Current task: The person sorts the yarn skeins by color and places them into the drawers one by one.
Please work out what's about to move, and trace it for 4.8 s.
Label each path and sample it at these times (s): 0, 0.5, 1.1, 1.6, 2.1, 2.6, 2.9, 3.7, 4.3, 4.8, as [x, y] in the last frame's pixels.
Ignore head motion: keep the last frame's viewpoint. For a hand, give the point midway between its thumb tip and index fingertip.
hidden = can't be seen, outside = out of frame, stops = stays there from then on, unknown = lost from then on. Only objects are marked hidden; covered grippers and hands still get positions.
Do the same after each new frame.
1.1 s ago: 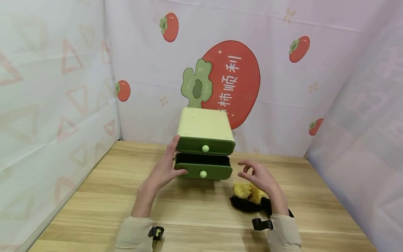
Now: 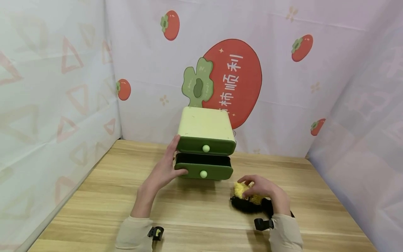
yellow yarn skein: [241, 190] [241, 188] [242, 171] [243, 166] [241, 163] [233, 158] [224, 159] [212, 157] [207, 157] [194, 157]
right hand: [240, 191] [242, 187] [243, 172] [245, 167] [244, 164] [238, 160] [228, 159] [215, 158] [211, 159] [205, 163]

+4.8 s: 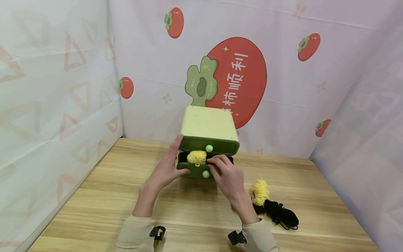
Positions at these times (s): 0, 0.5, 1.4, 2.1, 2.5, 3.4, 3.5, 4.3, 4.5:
right hand: [208, 164] [198, 165] [239, 159] [256, 167] [258, 175] [257, 185] [257, 186] [257, 183] [257, 180]

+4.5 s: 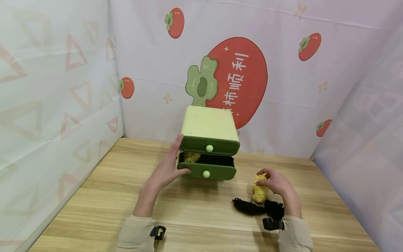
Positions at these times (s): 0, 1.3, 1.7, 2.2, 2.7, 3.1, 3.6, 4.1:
yellow yarn skein: [260, 188] [253, 175] [251, 171] [248, 165] [243, 160] [232, 158] [223, 159] [218, 159]
right hand: [257, 181] [252, 168] [251, 165] [249, 161] [245, 157] [236, 157] [229, 160] [225, 162]

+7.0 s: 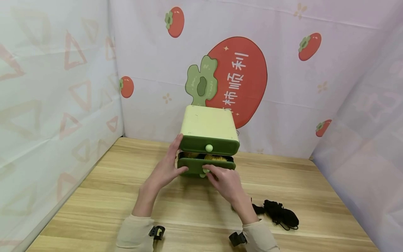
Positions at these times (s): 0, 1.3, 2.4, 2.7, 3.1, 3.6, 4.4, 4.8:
green drawer with round knob: [200, 176] [200, 176] [199, 173] [200, 173] [200, 174] [201, 176] [200, 184] [200, 188]
right hand: [204, 172] [204, 165] [201, 176] [202, 177] [202, 176] [201, 182] [200, 199] [200, 207]

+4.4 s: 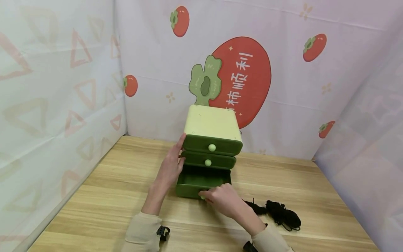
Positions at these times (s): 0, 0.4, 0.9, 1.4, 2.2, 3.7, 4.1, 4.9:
slim black yarn skein: [254, 208] [254, 208] [254, 208] [254, 208] [254, 208] [251, 199] [240, 191] [208, 186]
right hand: [203, 198] [203, 206] [202, 208] [227, 198] [248, 199] [249, 200] [240, 192] [208, 188]

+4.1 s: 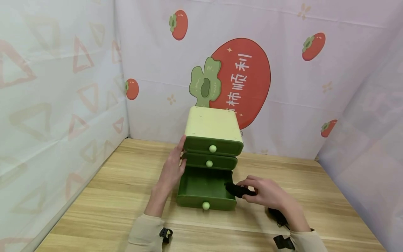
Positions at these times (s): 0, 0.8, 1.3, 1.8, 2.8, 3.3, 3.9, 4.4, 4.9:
slim black yarn skein: [240, 190] [208, 186] [196, 185] [192, 190] [196, 191] stops
right hand: [241, 193] [209, 189] [197, 187] [194, 187] [218, 184] [239, 184] [261, 193] [272, 201] [279, 209]

